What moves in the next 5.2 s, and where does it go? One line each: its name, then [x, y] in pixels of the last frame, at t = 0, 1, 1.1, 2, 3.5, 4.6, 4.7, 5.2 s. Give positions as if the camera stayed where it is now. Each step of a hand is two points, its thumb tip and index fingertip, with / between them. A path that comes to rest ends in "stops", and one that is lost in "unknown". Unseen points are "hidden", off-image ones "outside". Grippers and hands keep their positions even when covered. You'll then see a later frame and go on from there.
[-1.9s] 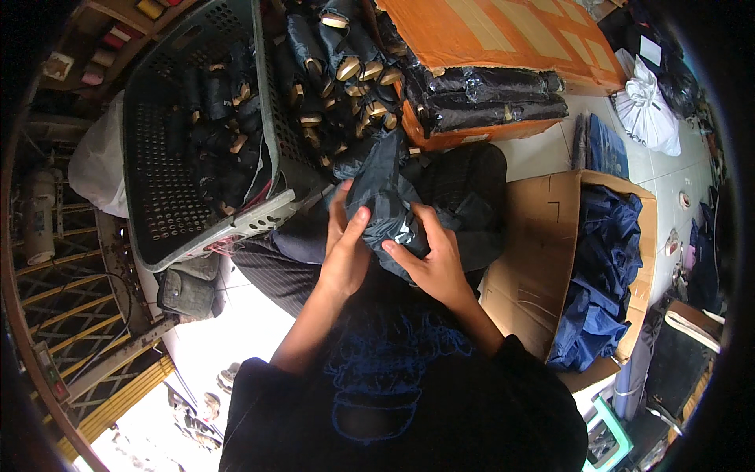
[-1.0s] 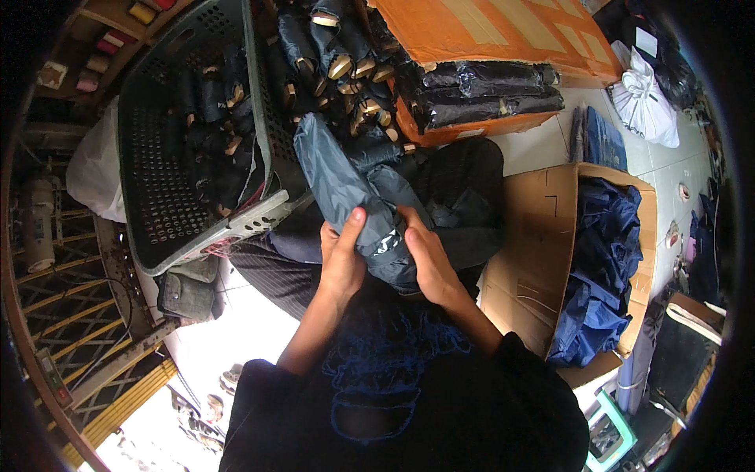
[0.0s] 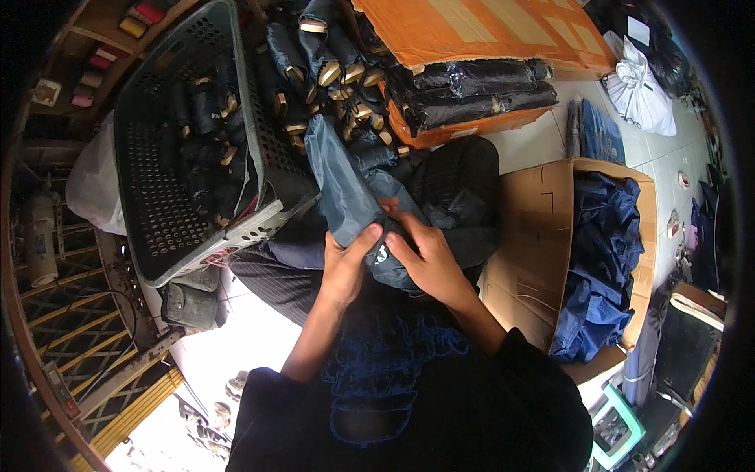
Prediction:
dark blue-grey folding umbrella: [353, 203] [344, 199] [354, 198] [353, 195] [327, 193] [330, 186] [323, 189] [353, 175]
left hand: [378, 226]/[381, 209] [377, 214]/[383, 209] [386, 218]/[391, 211] [392, 216]/[389, 195] [316, 210]/[354, 159] [362, 208]/[366, 194] [351, 212]/[361, 191] [375, 225]/[367, 213]
right hand: [388, 236]/[385, 208] [391, 233]/[377, 238] [393, 239]/[378, 253] [398, 231]/[392, 252] [376, 248]/[368, 244] [364, 241]/[371, 202] [369, 230]/[365, 198] [381, 220]/[375, 210]

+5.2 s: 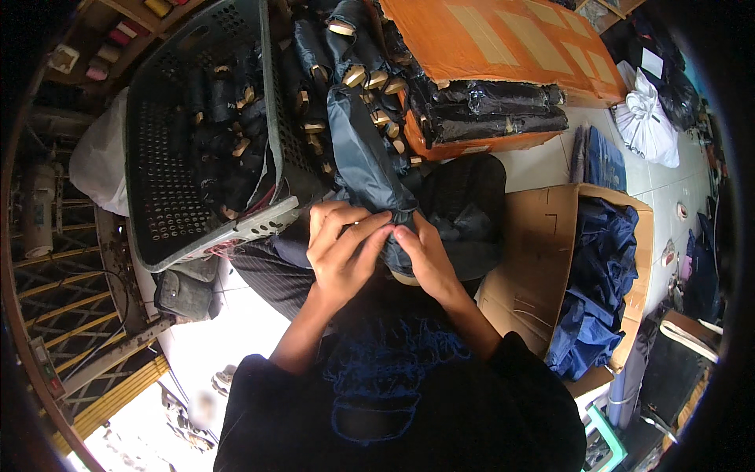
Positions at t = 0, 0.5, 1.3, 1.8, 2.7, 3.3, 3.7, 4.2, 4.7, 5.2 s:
dark blue-grey folding umbrella: [372, 179] [389, 177] [377, 189] [363, 198] [357, 196] [347, 213] [345, 188] [363, 195] [352, 201] [381, 187]
left hand: [389, 230]/[384, 218] [388, 227]/[396, 213] [393, 235]/[355, 185] [402, 227]/[404, 216] [413, 238]/[405, 206] [404, 266]/[401, 213] [372, 219]/[387, 187] [389, 232]/[401, 198] [361, 201]/[379, 186] [369, 230]/[361, 220]
right hand: [394, 226]/[386, 215] [417, 218]/[399, 215] [411, 238]/[391, 239] [395, 235]/[373, 241] [392, 236]/[385, 249] [399, 230]/[367, 234] [395, 233]/[371, 263] [392, 244]/[375, 245] [375, 241]/[367, 254] [405, 212]/[377, 237]

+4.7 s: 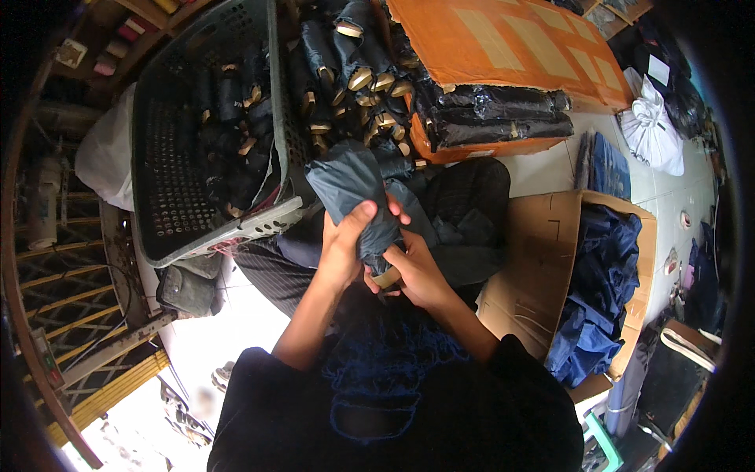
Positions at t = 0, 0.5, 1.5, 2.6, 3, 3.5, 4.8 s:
dark blue-grey folding umbrella: [357, 203] [387, 190] [379, 186] [376, 179] [381, 182] [371, 193] [377, 190]
left hand: [365, 203]/[384, 189] [373, 232]/[365, 221] [365, 229]/[370, 215] [378, 228]/[379, 216] [391, 234]/[394, 225] [387, 229]/[382, 218] [397, 245]/[392, 242]
right hand: [379, 243]/[371, 255] [409, 215]/[381, 239] [381, 230]/[385, 218] [385, 232]/[397, 225] [399, 234]/[409, 225] [394, 234]/[408, 213] [400, 233]/[419, 212]

